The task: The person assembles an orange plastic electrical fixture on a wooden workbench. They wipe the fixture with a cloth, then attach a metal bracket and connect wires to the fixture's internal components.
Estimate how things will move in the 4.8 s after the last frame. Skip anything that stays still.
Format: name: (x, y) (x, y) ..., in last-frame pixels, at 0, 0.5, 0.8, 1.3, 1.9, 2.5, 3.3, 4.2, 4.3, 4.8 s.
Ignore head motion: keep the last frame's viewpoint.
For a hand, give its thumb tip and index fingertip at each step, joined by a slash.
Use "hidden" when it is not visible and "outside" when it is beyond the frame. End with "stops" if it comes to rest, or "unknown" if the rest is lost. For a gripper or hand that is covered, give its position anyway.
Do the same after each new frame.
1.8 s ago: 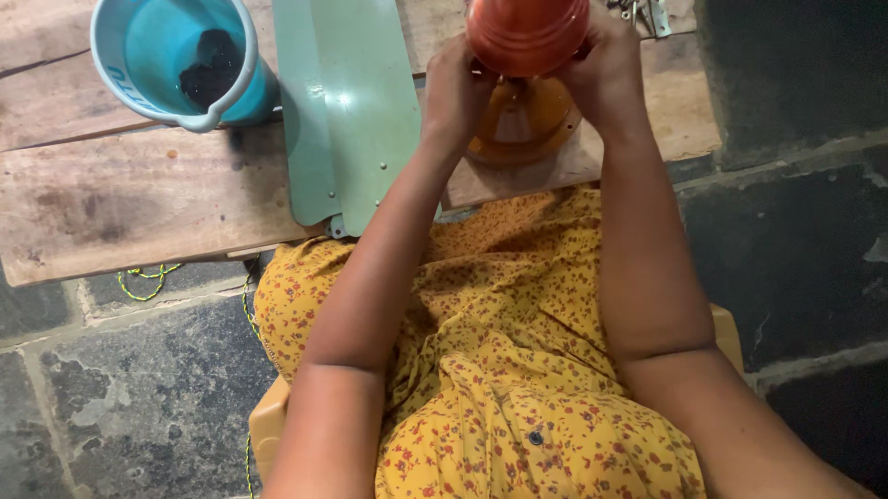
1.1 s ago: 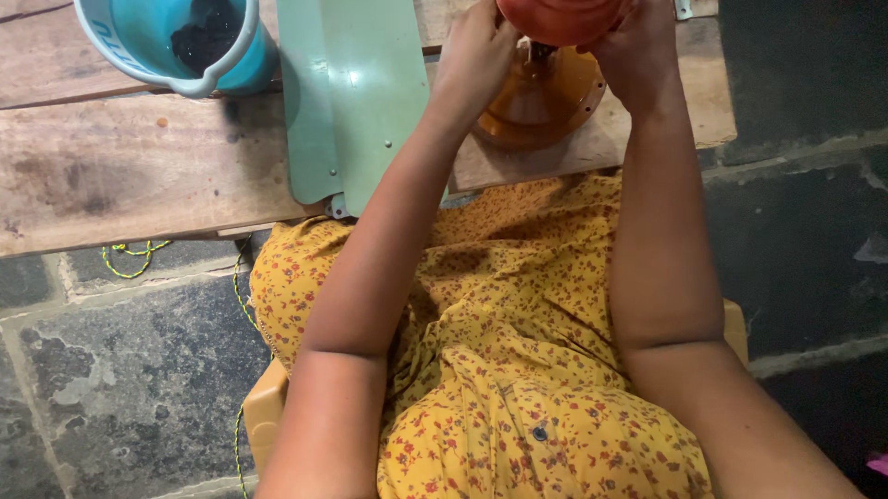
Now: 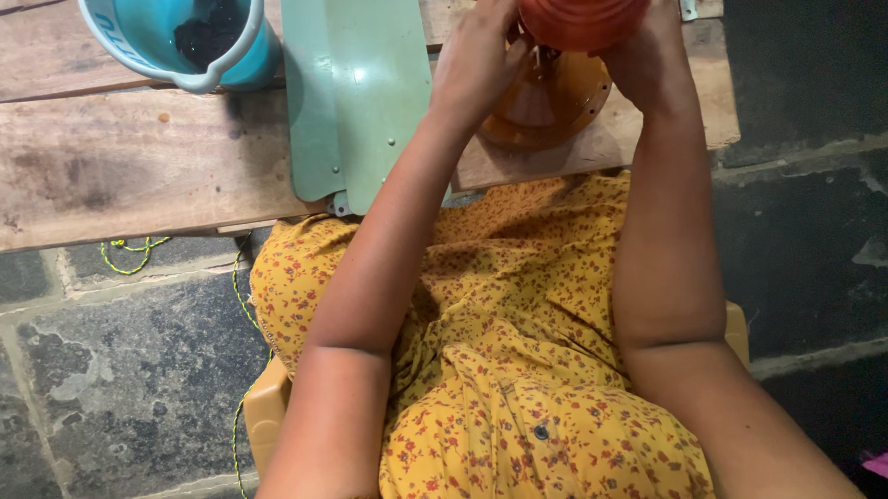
orange fixture with cones and round base: (561, 55) (563, 56) (559, 56) (556, 57) (556, 61) (555, 60) (597, 12) outside outside outside
left hand: (527, 30)/(523, 8) (525, 40)/(520, 2) (525, 28)/(522, 5) (510, 24)/(514, 0) (538, 23)/(526, 2) (532, 16)/(522, 1) (571, 68)/outside (636, 19)/outside (636, 24)/outside (614, 52)/(634, 2)
right hand: (584, 2)/(573, 0) (594, 16)/(594, 21) (593, 12)/(591, 21) (589, 17)/(587, 13) (577, 22)/(579, 17) (574, 20)/(575, 8) (639, 7)/outside outside outside outside

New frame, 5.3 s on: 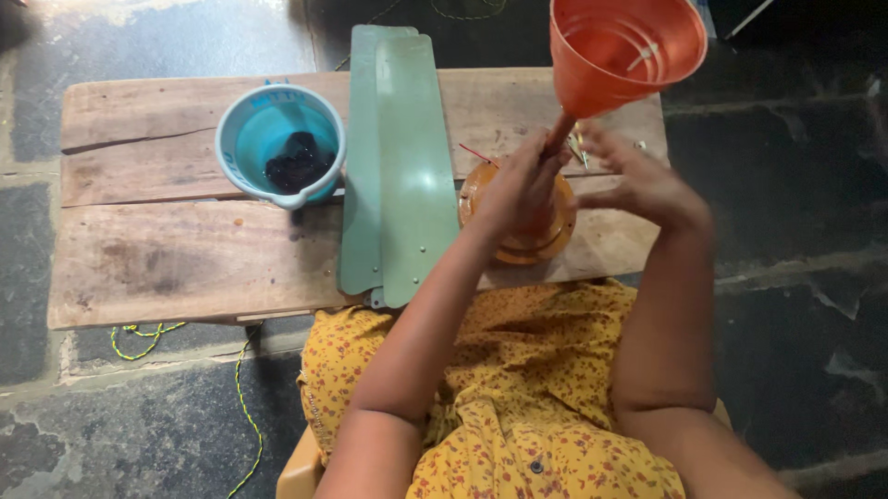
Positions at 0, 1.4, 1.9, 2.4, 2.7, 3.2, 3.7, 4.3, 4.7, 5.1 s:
orange fixture with cones and round base: (562, 132) (551, 150) (555, 152) (559, 143) (551, 136) (544, 138) (538, 141) (548, 142) (555, 141) (542, 136)
left hand: (565, 157)/(559, 151) (530, 187)/(523, 120) (530, 179)/(517, 120) (542, 173)/(522, 111) (536, 166)/(516, 109) (505, 164)/(510, 138) (506, 169)/(502, 155) (503, 161)/(497, 160) (516, 160)/(508, 145) (508, 135)/(501, 121)
right hand: (570, 207)/(579, 107) (536, 161)/(588, 107) (551, 163)/(601, 111) (558, 150)/(605, 107) (554, 147)/(593, 91) (556, 189)/(557, 173) (539, 166)/(548, 157) (539, 163)/(562, 113) (535, 174)/(572, 93) (536, 157)/(537, 137)

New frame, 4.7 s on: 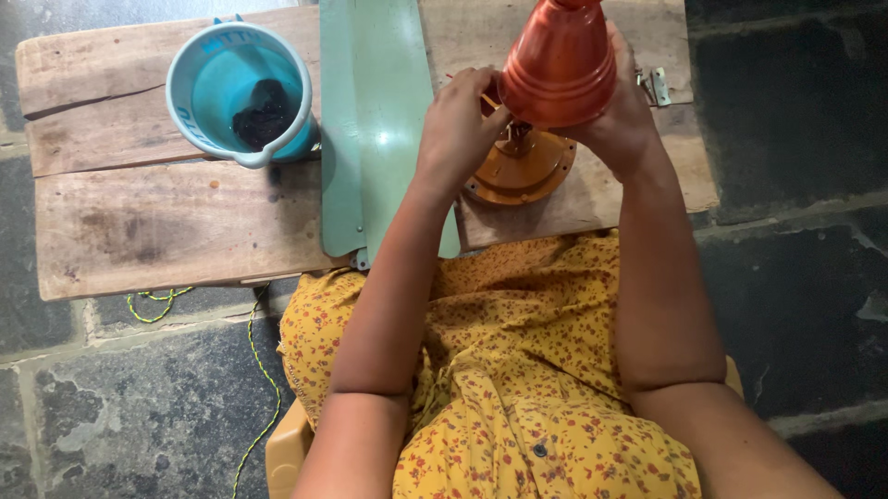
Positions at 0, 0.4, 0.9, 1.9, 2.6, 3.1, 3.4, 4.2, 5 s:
orange fixture with cones and round base: (554, 80) (538, 75) (539, 79) (535, 80) (535, 81) (532, 80) (531, 79) (531, 78) (537, 54)
left hand: (509, 106)/(499, 88) (498, 75)/(490, 59) (497, 108)/(501, 93) (500, 117)/(496, 84) (493, 120)/(489, 82) (492, 102)/(488, 75) (485, 107)/(489, 90) (498, 117)/(492, 83) (498, 113)/(497, 77)
right hand: (529, 123)/(573, 17) (531, 101)/(532, 76) (540, 101)/(534, 92) (535, 87)/(557, 21) (539, 81)/(530, 75) (537, 87)/(531, 90) stops

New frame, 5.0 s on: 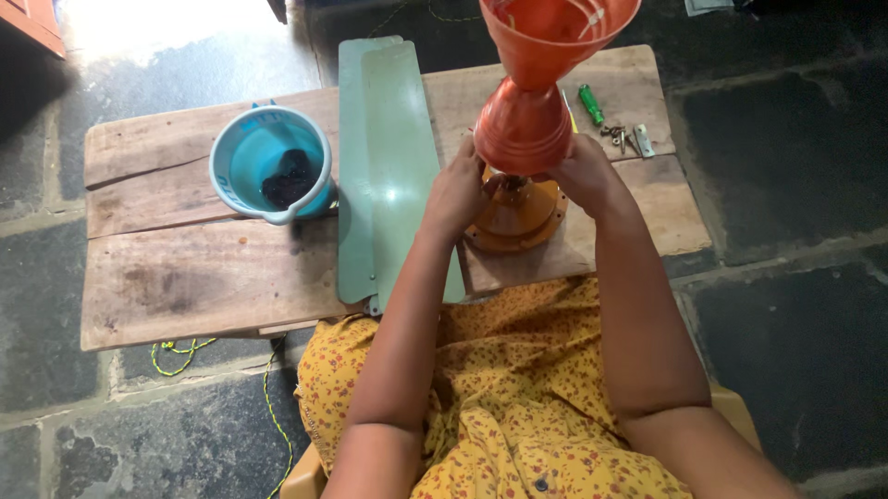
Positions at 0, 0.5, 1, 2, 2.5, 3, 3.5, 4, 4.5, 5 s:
orange fixture with cones and round base: (524, 125) (526, 124) (524, 123) (522, 123) (520, 131) (519, 141) (521, 137) (512, 138) (519, 147) (519, 147)
left hand: (496, 174)/(493, 145) (493, 169)/(486, 140) (485, 158)/(477, 143) (492, 165)/(485, 143) (488, 167)/(481, 149) (500, 173)/(503, 129) (506, 147)/(499, 101) (523, 109)/(486, 43) (502, 153)/(462, 88) (447, 163)/(430, 138)
right hand: (527, 149)/(523, 149) (531, 144)/(522, 147) (529, 147)/(523, 147) (526, 146)/(520, 148) (527, 165)/(529, 162) (529, 176)/(532, 135) (536, 131)/(532, 102) (509, 142)/(502, 126) (597, 98)/(596, 84) (569, 147)/(570, 142)

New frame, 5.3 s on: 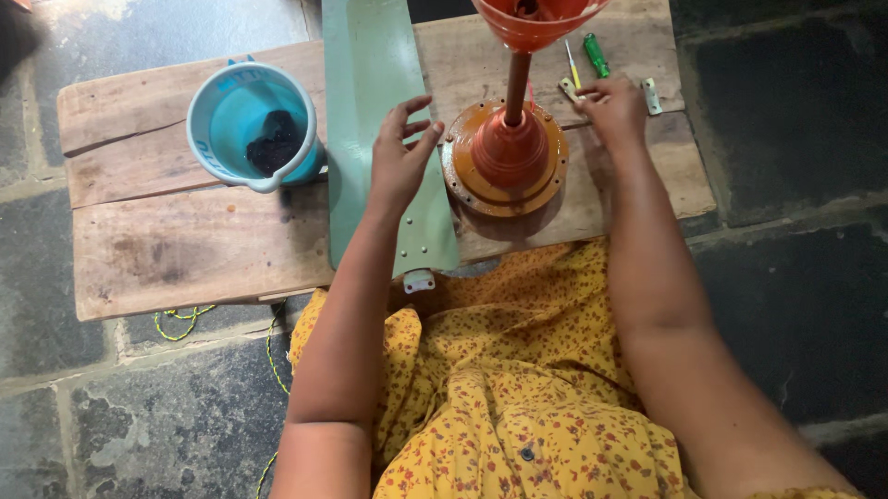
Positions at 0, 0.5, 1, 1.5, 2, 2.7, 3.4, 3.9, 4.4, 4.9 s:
orange fixture with cones and round base: (515, 104) (515, 104) (515, 104) (515, 104) (499, 115) (505, 103) (506, 103) (499, 91) (495, 89) (506, 92)
flat metal bracket: (569, 90) (569, 90) (565, 74) (581, 51) (573, 70) (555, 81) (555, 76) hidden hidden hidden
left hand: (440, 125)/(427, 100) (456, 129)/(449, 105) (465, 132)/(455, 103) (457, 127)/(447, 97) (544, 74)/outside (514, 65)/outside (526, 71)/(470, 11) (521, 67)/outside (543, 51)/outside (547, 60)/outside
right hand: (575, 105)/(579, 88) (566, 106)/(575, 91) (571, 78)/(580, 76) (596, 56)/(587, 52) (586, 69)/(562, 30) (529, 82)/(535, 88) (528, 71)/(532, 77) (489, 97)/(485, 101) (490, 93)/(483, 98) (492, 99)/(489, 109)

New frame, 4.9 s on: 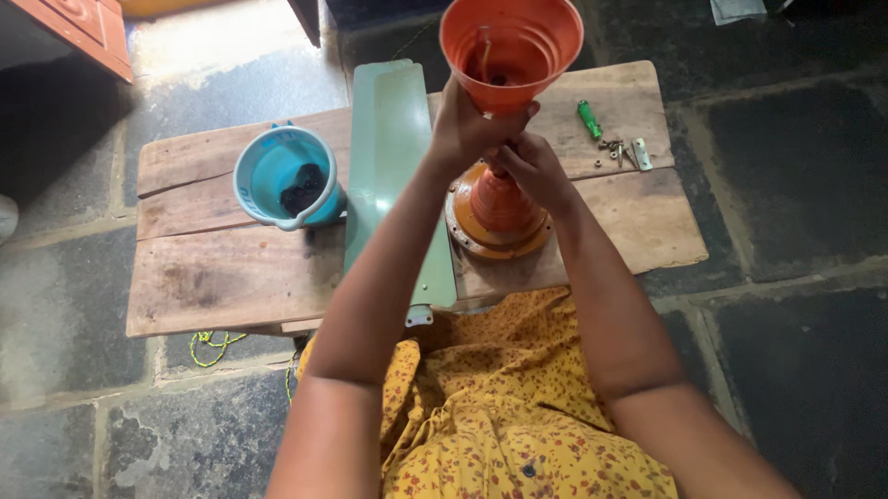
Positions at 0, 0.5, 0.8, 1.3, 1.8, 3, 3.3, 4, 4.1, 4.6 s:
orange fixture with cones and round base: (504, 139) (510, 137) (510, 153) (507, 169) (514, 167) (510, 192) (505, 217) (493, 188) (495, 187) (475, 184)
flat metal bracket: hidden hidden hidden (668, 134) (659, 150) (554, 143) (533, 137) (568, 170) (574, 176) (605, 206)
flat metal bracket: (641, 154) (641, 154) (641, 154) (641, 154) (645, 141) (564, 136) (543, 131) (568, 158) (572, 163) (596, 189)
thin yellow screwdriver: (536, 115) (536, 115) (536, 115) (536, 115) (536, 115) (536, 115) (536, 115) (588, 183) (593, 188) (592, 224)
left hand: (535, 112)/(509, 61) (530, 143)/(489, 84) (489, 180)/(437, 76) (508, 132)/(493, 80) (516, 134)/(511, 100) (485, 237)/(462, 214) (470, 310)/(466, 305) (480, 192)/(465, 162) (488, 184)/(478, 158) (468, 139)/(473, 132)
right hand: (493, 145)/(490, 153) (499, 158)/(493, 142) (521, 159)/(513, 129) (645, 129)/(648, 130) (644, 155)/(656, 150) (538, 150)/(533, 159) (514, 137)/(525, 149) (589, 203)/(603, 197) (593, 207)/(608, 201) (606, 182)/(580, 175)

